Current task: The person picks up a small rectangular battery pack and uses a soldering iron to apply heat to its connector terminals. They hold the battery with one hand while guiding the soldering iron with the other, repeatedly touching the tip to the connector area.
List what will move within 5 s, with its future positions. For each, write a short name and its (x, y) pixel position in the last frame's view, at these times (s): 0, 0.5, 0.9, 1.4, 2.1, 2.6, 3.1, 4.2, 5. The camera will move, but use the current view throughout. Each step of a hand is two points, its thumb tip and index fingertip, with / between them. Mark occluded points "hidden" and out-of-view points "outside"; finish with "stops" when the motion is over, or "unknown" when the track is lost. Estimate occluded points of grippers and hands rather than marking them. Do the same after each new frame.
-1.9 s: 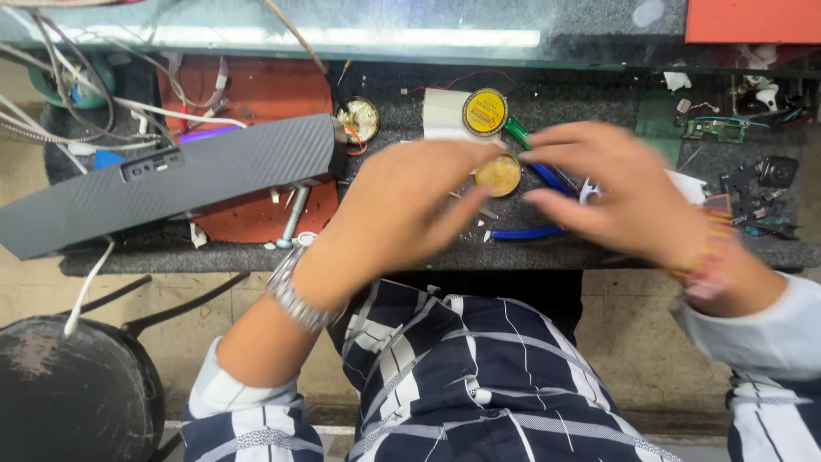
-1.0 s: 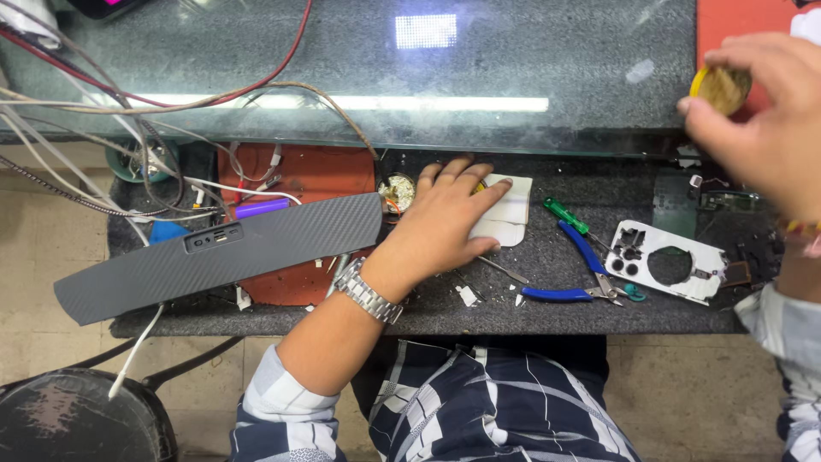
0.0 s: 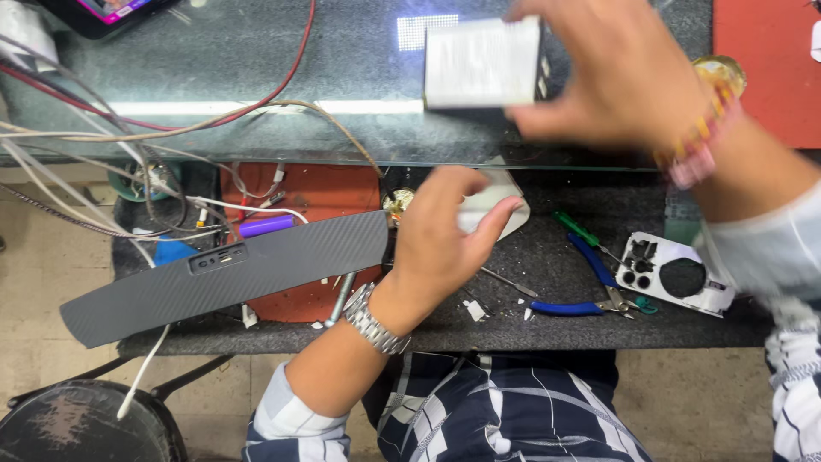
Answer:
flat silver rectangular battery: (485, 64) (531, 208) (521, 212) (532, 222) (521, 202) (531, 206) (514, 226) (502, 195) (515, 201)
left hand: (508, 207)/(482, 180) (497, 221)/(493, 203) (484, 230)/(480, 215) (492, 238)/(486, 227) (479, 212)/(474, 161) (486, 224)/(490, 220) (492, 223)/(474, 246) (483, 247)/(471, 164) (498, 244)/(487, 165)
right hand: (523, 128)/(526, 46) (582, 265)/(610, 170) (592, 239)/(592, 207) (597, 247)/(599, 222) (602, 205)/(601, 168) (589, 216)/(587, 202) (583, 205)/(572, 201) (553, 243)/(540, 209) (622, 257)/(621, 203)

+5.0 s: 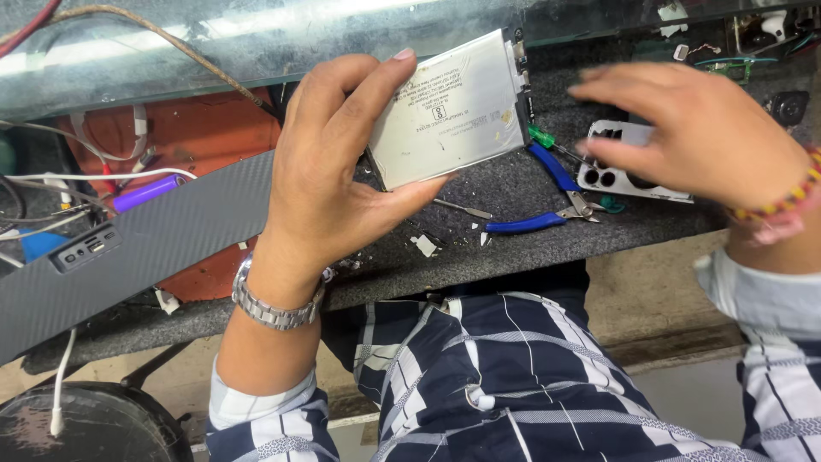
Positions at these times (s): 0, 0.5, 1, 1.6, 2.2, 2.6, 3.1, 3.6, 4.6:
flat silver rectangular battery: (444, 110) (409, 49) (419, 50) (418, 38) (418, 38) (418, 38) (418, 38) (418, 38) (422, 30)
left hand: (440, 168)/(400, 67) (418, 122)/(364, 8) (425, 113)/(416, 33) (407, 124)/(388, 51) outside outside unknown
right hand: (586, 156)/(581, 92) (617, 193)/(618, 111) (488, 128)/(484, 32) (486, 144)/(485, 24) (495, 126)/(482, 20) (501, 124)/(482, 31) (499, 121)/(479, 36) (508, 114)/(529, 20) (692, 53)/outside

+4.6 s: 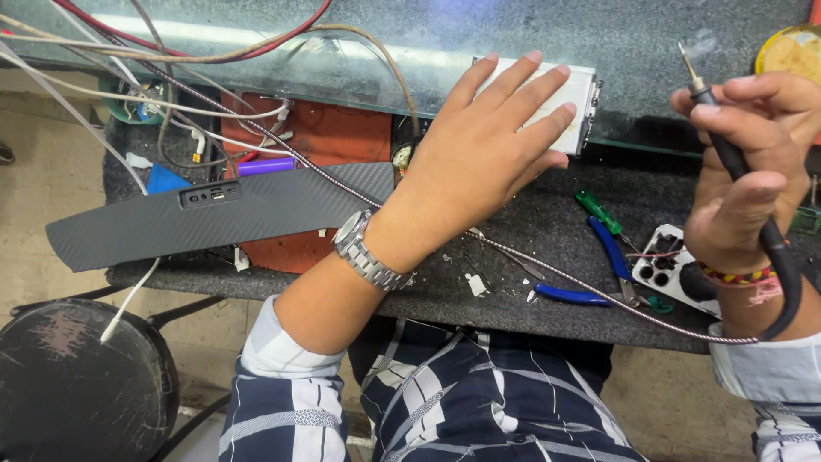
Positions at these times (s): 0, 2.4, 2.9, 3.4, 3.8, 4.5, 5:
flat silver rectangular battery: (532, 103) (493, 123) (493, 123) (493, 123) (497, 121) (498, 133) (497, 131)
black soldering iron: (729, 151) (681, 176) (673, 176) (670, 176) (668, 183) (669, 194) (667, 193)
right hand: (772, 190)/(706, 110) (636, 158)/(657, 143) (629, 162)/(649, 147) (624, 166)/(644, 153) (626, 178)/(639, 164) (628, 193)/(641, 176) (626, 190)/(639, 176)

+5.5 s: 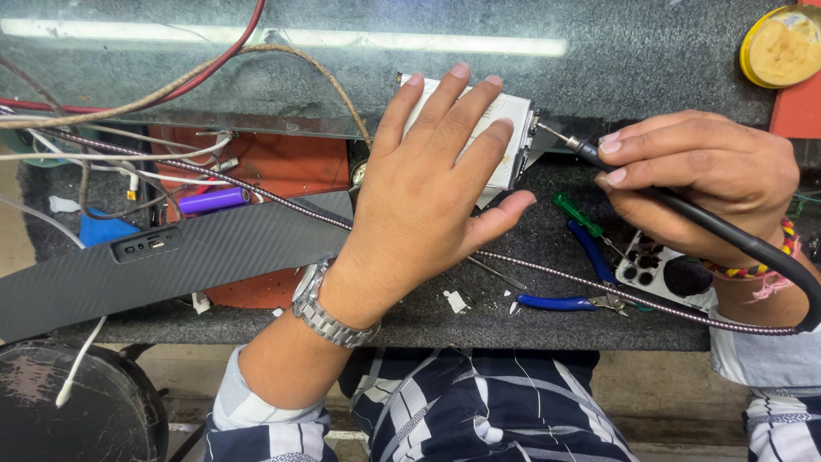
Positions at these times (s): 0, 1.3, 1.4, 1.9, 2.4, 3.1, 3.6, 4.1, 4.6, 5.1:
black soldering iron: (648, 190) (646, 201) (646, 201) (644, 204) (643, 206) (645, 202) stops
left hand: (525, 196)/(502, 129) (526, 181)/(497, 135) (525, 181)/(497, 135) (513, 176)/(497, 145) (511, 177)/(498, 148) (520, 170)/(497, 147) unknown
right hand: (607, 187)/(621, 172) (609, 212)/(615, 190) (609, 212)/(615, 191) (609, 217)/(614, 195) (610, 217)/(613, 200) (614, 216)/(615, 194) stops

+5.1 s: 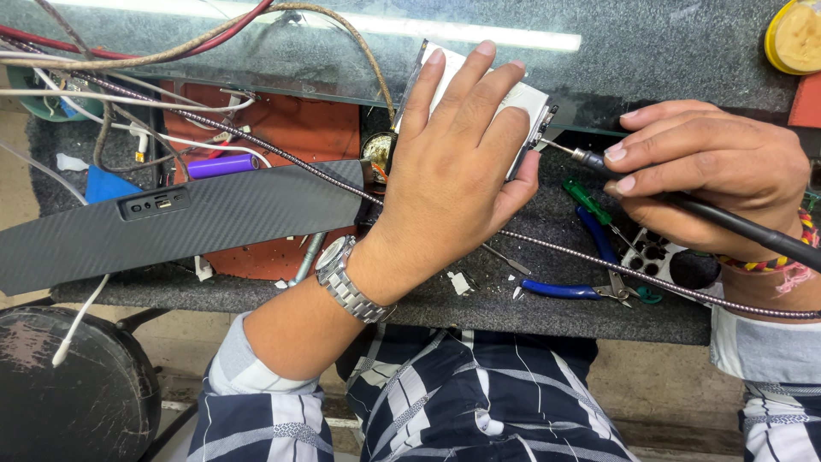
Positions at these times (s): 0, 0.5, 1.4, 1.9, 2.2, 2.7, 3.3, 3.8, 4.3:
flat silver rectangular battery: (475, 110) (474, 109) (475, 108) (477, 108) (478, 109) (479, 105) (480, 103) (482, 98) (486, 83)
left hand: (531, 151)/(517, 125) (530, 151)/(513, 126) (513, 164)/(513, 129) (498, 171)/(513, 133) (507, 174)/(516, 133) (495, 171)/(519, 120) (516, 185)/(520, 132) (516, 176)/(522, 126) (511, 169)/(520, 123)

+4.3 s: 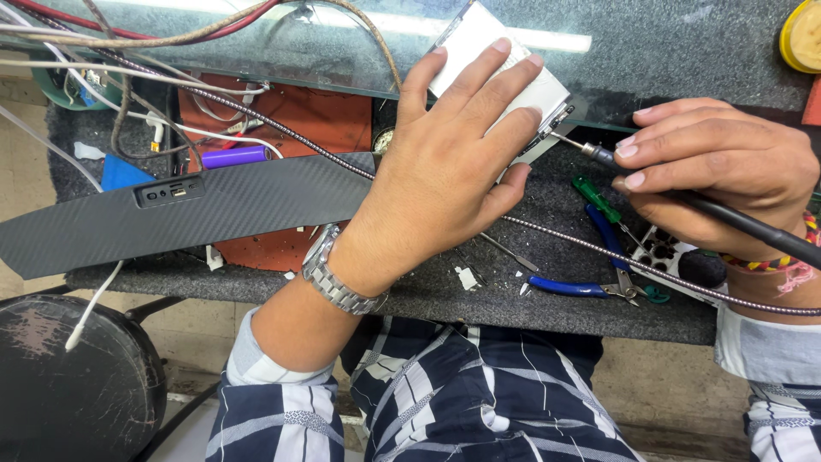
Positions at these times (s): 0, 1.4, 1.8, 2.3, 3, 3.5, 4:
left hand: (520, 166)/(531, 120) (500, 140)/(519, 125) (483, 132)/(516, 113) (468, 171)/(465, 159) (502, 219)/(495, 187) (511, 159)/(514, 131) (522, 167)/(520, 140)

